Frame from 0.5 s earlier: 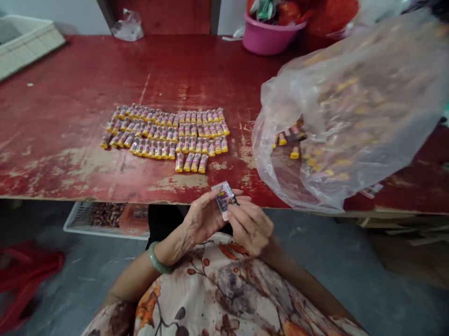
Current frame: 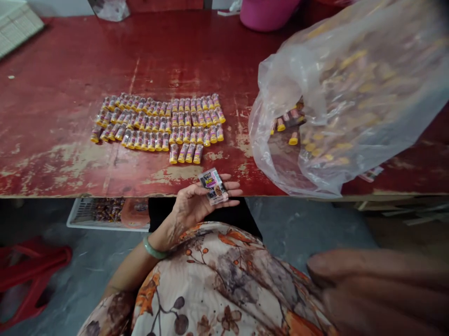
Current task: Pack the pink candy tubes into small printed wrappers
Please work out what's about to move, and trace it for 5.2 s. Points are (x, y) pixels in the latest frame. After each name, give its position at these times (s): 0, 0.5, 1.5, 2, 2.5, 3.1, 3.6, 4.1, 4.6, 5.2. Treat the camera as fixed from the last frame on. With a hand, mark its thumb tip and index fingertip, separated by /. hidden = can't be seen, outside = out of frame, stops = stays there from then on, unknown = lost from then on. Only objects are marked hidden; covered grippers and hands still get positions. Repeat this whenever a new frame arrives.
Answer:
stack of small printed wrappers: (214, 187) (217, 184) (199, 212) (176, 201) (172, 204) (175, 199) (169, 197) (170, 203) (174, 207) (174, 206)
left hand: (209, 191)/(230, 177) (219, 178)/(231, 173) (207, 207)/(212, 208) (180, 193)/(180, 194) (185, 203)/(186, 196) (184, 195)/(186, 189) (178, 187)/(179, 185) (178, 192)/(179, 192) (179, 193)/(179, 191) (182, 195)/(184, 192)

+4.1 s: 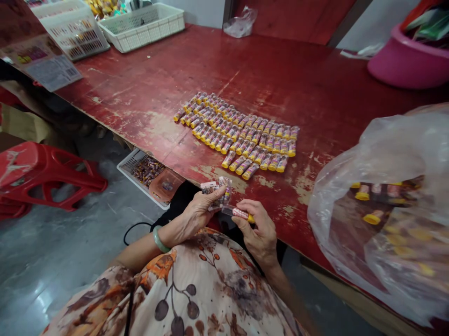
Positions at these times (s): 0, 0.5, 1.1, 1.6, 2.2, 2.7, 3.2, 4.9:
stack of small printed wrappers: (213, 192) (214, 197) (215, 197) (215, 196) (222, 201) (224, 203) (229, 202) hidden
pink candy tube with yellow cap: (240, 214) (248, 212) (239, 207) (232, 201) (237, 201) (240, 202) (243, 200) (256, 175)
left hand: (227, 187)/(224, 188) (226, 189)/(224, 188) (228, 191)/(227, 191) (229, 192)/(228, 191) (238, 201)/(237, 203) (242, 207)/(240, 205) (247, 202)/(243, 206) unknown
right hand: (237, 215)/(238, 209) (243, 213)/(246, 208) (238, 211)/(244, 198) (236, 212)/(242, 192) (244, 213)/(244, 206) (248, 215)/(246, 210) (252, 214)/(249, 209) unknown

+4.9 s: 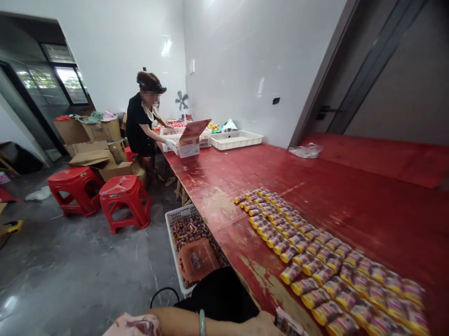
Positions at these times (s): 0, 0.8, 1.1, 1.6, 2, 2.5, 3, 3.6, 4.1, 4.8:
stack of small printed wrappers: hidden hidden (270, 297) (278, 310) (277, 307) (275, 306) (272, 305) (276, 303) (286, 319) (291, 321)

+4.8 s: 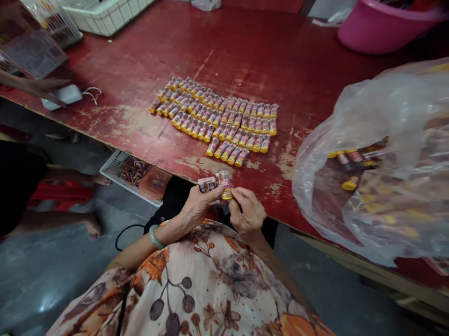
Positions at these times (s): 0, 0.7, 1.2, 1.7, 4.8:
stack of small printed wrappers: (208, 187) (235, 178) (221, 180) (217, 179) hidden
pink candy tube with yellow cap: (226, 186) (251, 175) (252, 156) (257, 154) (257, 154)
left hand: (226, 188)/(223, 185) (251, 174)/(246, 179) (229, 180)/(232, 179) (228, 179)/(227, 178) unknown
right hand: (233, 199)/(231, 191) (256, 186)/(254, 182) (257, 169)/(252, 164) (350, 176)/(344, 177) (288, 220)/(283, 219)

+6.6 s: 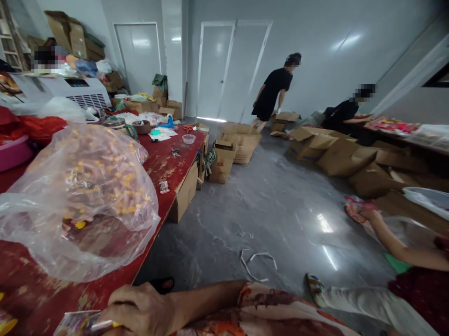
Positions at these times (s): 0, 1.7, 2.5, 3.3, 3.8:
pink candy tube with yellow cap: (100, 326) (95, 320) outside outside outside
right hand: outside/(99, 318) (116, 332)/outside outside outside outside

